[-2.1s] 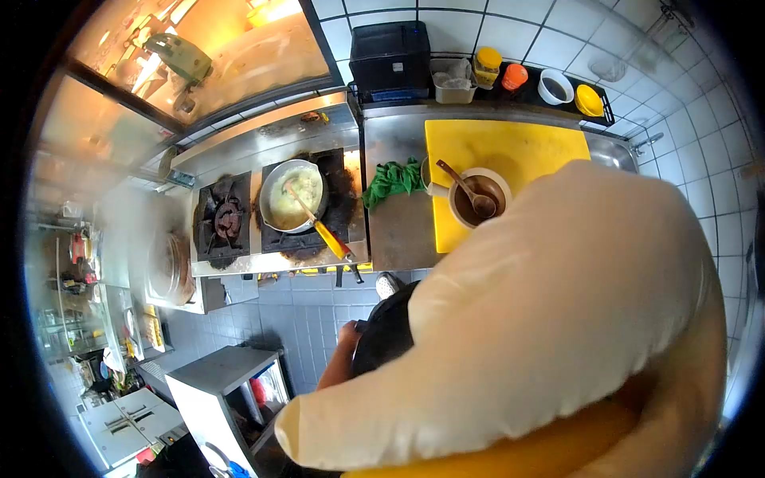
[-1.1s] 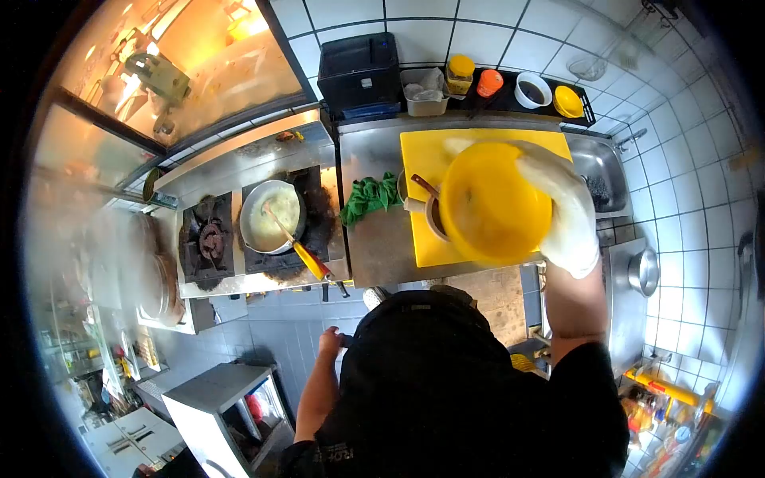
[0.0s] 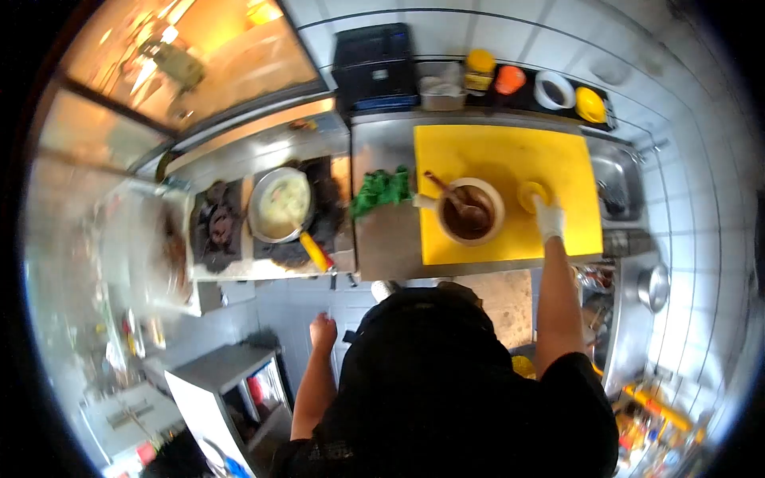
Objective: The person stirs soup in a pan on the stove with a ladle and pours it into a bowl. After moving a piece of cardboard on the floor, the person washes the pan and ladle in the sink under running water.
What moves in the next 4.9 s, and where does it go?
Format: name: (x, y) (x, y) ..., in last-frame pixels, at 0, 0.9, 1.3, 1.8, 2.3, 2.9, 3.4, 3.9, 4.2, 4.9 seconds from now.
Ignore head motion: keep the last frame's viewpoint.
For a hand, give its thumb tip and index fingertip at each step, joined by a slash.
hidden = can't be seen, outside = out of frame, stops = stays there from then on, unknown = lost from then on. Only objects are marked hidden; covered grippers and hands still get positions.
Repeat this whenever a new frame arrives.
red-handled saucepan: (281, 206) (261, 213) (260, 219) (327, 207) (475, 223) (369, 301) (225, 394) (185, 411) (162, 393) (139, 391)
yellow-handled ladle: (301, 234) (237, 261) (230, 243) (285, 241) (422, 283) (342, 370) (220, 447) (185, 452) (165, 419) (138, 404)
left hand: (331, 320)/(324, 313) (240, 268)/(247, 264) (233, 245)/(239, 240) (268, 238)/(279, 229) (347, 269)/(359, 262) (313, 340)/(323, 328) (223, 431)/(227, 420) (221, 449)/(212, 443) (203, 422)/(195, 416) (164, 402)/(156, 398)
right hand: (533, 196)/(551, 194) (301, 255)/(307, 259) (306, 266)/(310, 267) (368, 282)/(367, 284) (471, 301)/(470, 304) (423, 340)/(423, 341) (301, 404)/(302, 402) (242, 413)/(244, 412) (207, 393)/(210, 393) (163, 383)/(165, 384)

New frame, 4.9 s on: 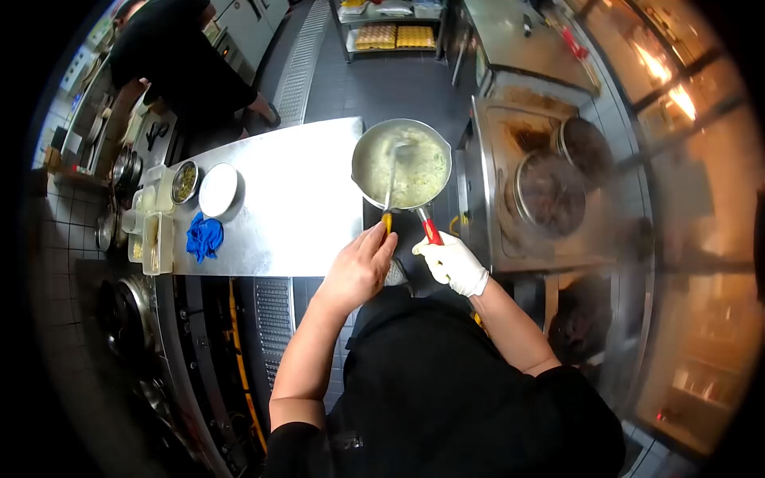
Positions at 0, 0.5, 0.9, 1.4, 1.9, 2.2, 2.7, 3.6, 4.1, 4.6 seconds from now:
red-handled saucepan: (402, 164) (329, 83) (330, 35) outside outside outside outside outside outside outside
yellow-handled ladle: (388, 203) (315, 105) (332, 45) (336, 1) outside outside outside outside outside outside
gray refrigerator door: (247, 30) (247, 30) (247, 30) (247, 30) (247, 30) (247, 30) (247, 30) (247, 30) (245, 32) (273, 16)
left hand: (385, 260)/(393, 236) (326, 152)/(327, 129) (347, 64)/(345, 50) (350, 12)/(348, 5) outside outside (268, 9)/(263, 10) (251, 4)/(247, 8) (256, 9)/(254, 11) outside
right hand: (423, 247)/(421, 251) (364, 133)/(365, 135) (365, 57)/(370, 57) (358, 12)/(361, 13) outside outside outside outside outside outside

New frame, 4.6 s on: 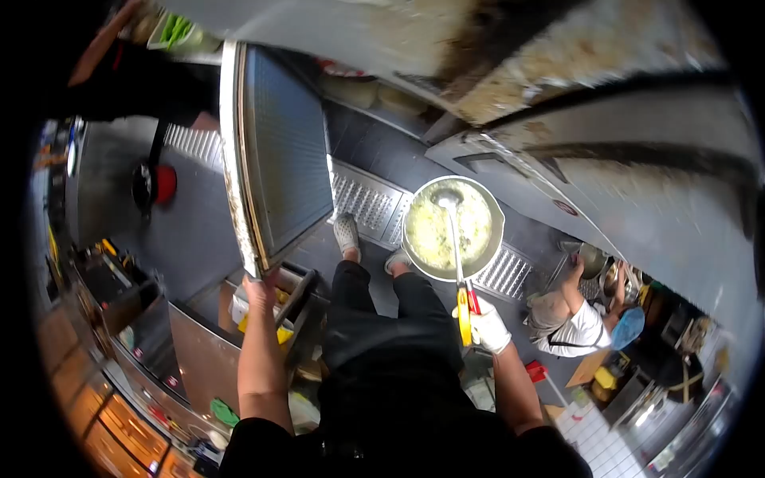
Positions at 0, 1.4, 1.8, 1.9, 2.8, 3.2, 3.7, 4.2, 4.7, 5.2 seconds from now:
red-handled saucepan: (453, 228) (434, 187) (441, 188) (441, 188) (442, 195) (464, 264) (525, 428) outside (189, 428) (116, 365)
yellow-handled ladle: (459, 265) (418, 232) (440, 181) (441, 178) (430, 240) (459, 305) (509, 440) outside (230, 471) (131, 420)
gray refrigerator door: (281, 155) (333, 241) (333, 241) (333, 241) (333, 241) (333, 241) (332, 239) (444, 117) stops
left hand: (253, 256)/(261, 248) (414, 272)/(422, 264) (438, 194)/(443, 186) (438, 190)/(443, 182) (420, 266)/(426, 258) (447, 345)/(459, 336) (315, 370)/(293, 360) (416, 467)/outside outside (145, 431)/(141, 426)
right hand: (463, 313)/(457, 301) (440, 236)/(439, 237) (443, 236)/(441, 236) (443, 235)/(441, 235) (445, 245)/(443, 246) (472, 322)/(470, 323) (523, 448)/(523, 445) (474, 475)/(474, 473) (279, 454)/(286, 454) (160, 388)/(164, 386)

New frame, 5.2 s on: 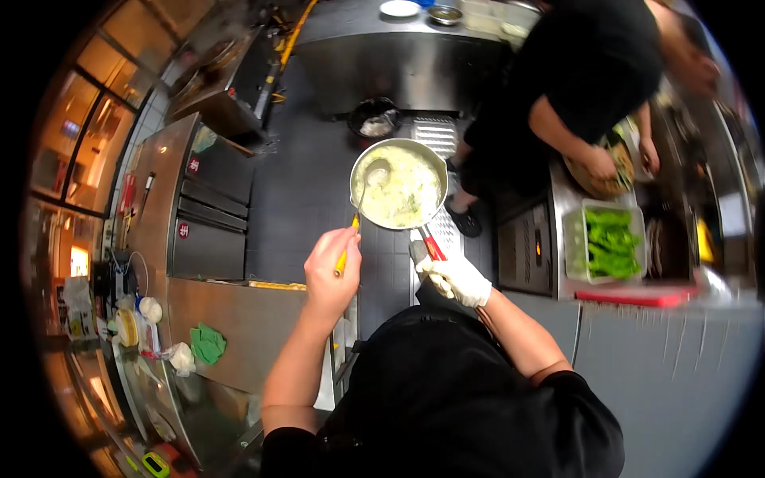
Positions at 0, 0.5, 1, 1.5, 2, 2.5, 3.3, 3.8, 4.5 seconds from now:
red-handled saucepan: (398, 184) (346, 104) (270, 73) (246, 51) (239, 23) (239, 13) outside outside outside
yellow-handled ladle: (359, 213) (302, 103) (239, 81) (212, 55) (224, 27) (219, 17) outside outside outside
left hand: (351, 240)/(353, 231) (279, 111)/(287, 110) (218, 88)/(224, 87) (198, 61)/(202, 61) (212, 31)/(215, 32) (212, 20)/(215, 20) outside outside outside
right hand: (425, 267)/(425, 271) (392, 144)/(388, 148) (298, 92)/(296, 95) (265, 60)/(262, 62) (251, 28)/(252, 30) (247, 17)/(247, 18) outside outside outside

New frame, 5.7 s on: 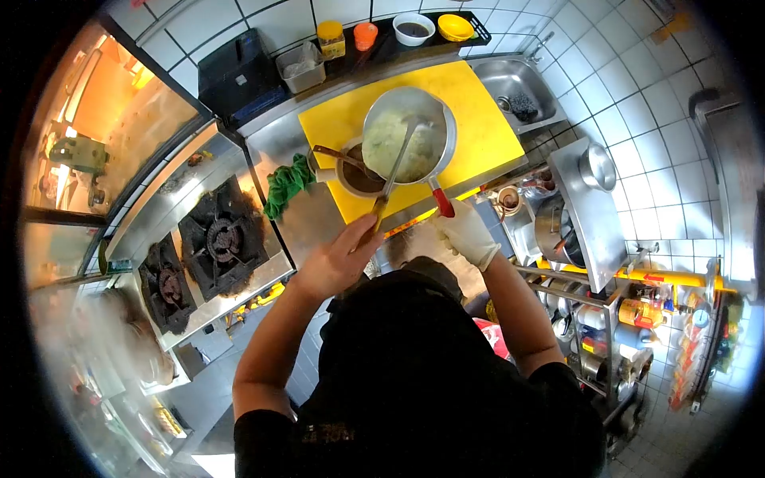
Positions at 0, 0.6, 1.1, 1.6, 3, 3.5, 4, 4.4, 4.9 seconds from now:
red-handled saucepan: (409, 135) (407, 123) (395, 123) (396, 120) (403, 121) (403, 121) (410, 120) (445, 102) (531, 94)
yellow-handled ladle: (391, 179) (400, 165) (393, 188) (367, 180) (364, 190) (345, 203) (348, 201) (445, 131) (540, 109)
left hand: (370, 248)/(379, 235) (396, 230)/(402, 215) (383, 258)/(388, 245) (360, 248)/(361, 233) (347, 254)/(350, 243) (326, 263)/(326, 244) (327, 261)/(330, 249) (440, 183)/(443, 168) (482, 136)/(463, 113)
right hand: (434, 219)/(441, 222) (451, 197)/(456, 196) (445, 189)/(454, 189) (444, 185)/(451, 184) (438, 192)/(447, 193) (433, 189)/(445, 190) (443, 189)/(452, 188) (485, 164)/(485, 169) (545, 119)/(541, 120)

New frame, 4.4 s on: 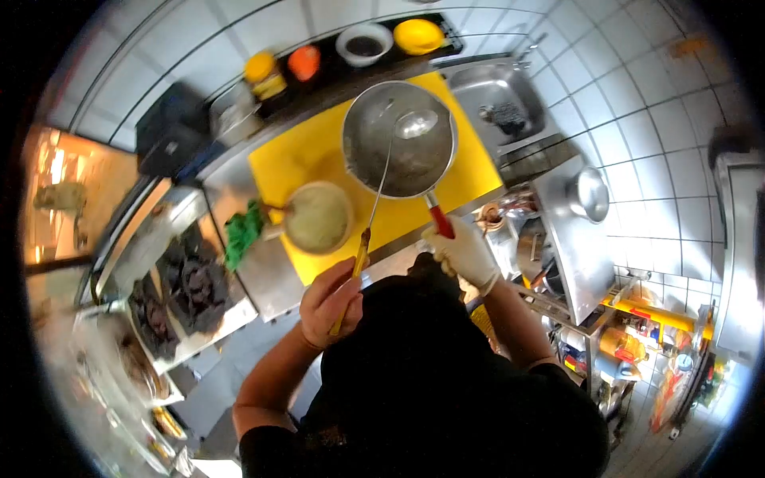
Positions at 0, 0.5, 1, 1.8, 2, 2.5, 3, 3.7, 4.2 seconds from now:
small yellow bowl: (390, 167) (390, 167) (390, 167) (390, 167) (390, 167) (390, 167) (390, 167) (390, 167) (440, 128)
red-handled saucepan: (399, 140) (515, 111) (496, 97) stops
yellow-handled ladle: (374, 209) (522, 133) (515, 113) stops
handled clay bowl with wooden spoon: (318, 217) (318, 217) (318, 217) (319, 219) (318, 220) (316, 233) (321, 228) stops
left hand: (357, 290)/(357, 278) (430, 197)/(408, 170) (356, 240)/(330, 227) (268, 238)/(269, 224) (278, 239)/(277, 226) (329, 275)/(322, 279) (350, 265)/(346, 268) (351, 263)/(348, 265) (351, 257)/(352, 261)
right hand: (430, 236)/(433, 238) (526, 148)/(521, 149) (491, 114)/(492, 119) (519, 157)/(525, 143) (527, 160)/(535, 147) (537, 112)/(542, 107) (533, 60)/(534, 55) (454, 127)/(449, 103) (439, 131)/(437, 98)

